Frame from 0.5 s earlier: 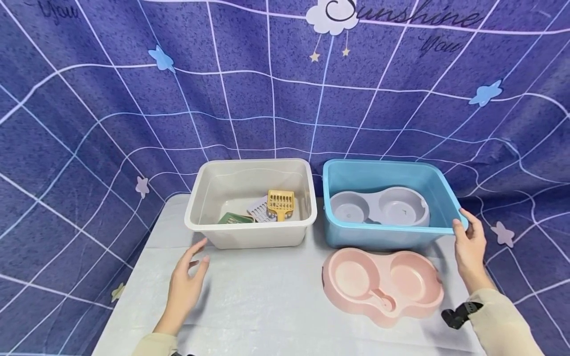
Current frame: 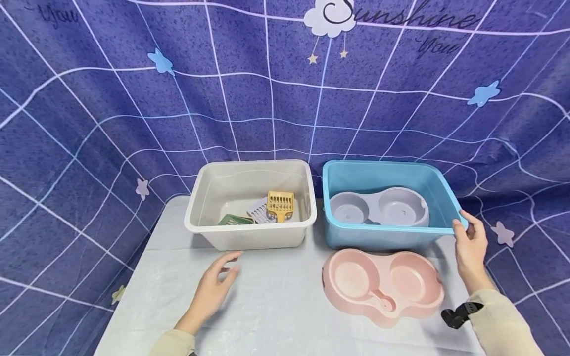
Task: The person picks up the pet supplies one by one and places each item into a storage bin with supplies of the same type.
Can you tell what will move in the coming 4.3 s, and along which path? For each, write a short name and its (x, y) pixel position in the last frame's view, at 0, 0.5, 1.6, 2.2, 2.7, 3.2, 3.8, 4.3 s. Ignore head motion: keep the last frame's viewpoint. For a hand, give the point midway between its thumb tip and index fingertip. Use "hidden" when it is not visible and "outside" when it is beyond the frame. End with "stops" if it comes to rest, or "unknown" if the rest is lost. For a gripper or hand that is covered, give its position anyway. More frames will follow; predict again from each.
left hand: (234, 259) (256, 264) (291, 270) (309, 276) (318, 271) (324, 269) (329, 266) (328, 263)

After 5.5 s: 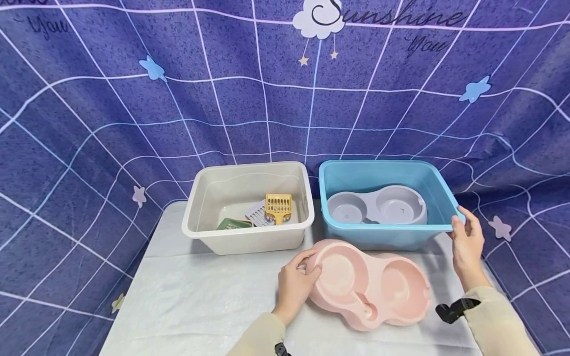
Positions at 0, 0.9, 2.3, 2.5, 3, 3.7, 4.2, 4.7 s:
pink double pet bowl: (369, 284) (364, 270) (383, 213) (386, 208) (390, 196) (392, 187) (391, 189) (385, 194)
left hand: (313, 258) (291, 248) (303, 194) (308, 188) (319, 176) (329, 166) (336, 168) (335, 177)

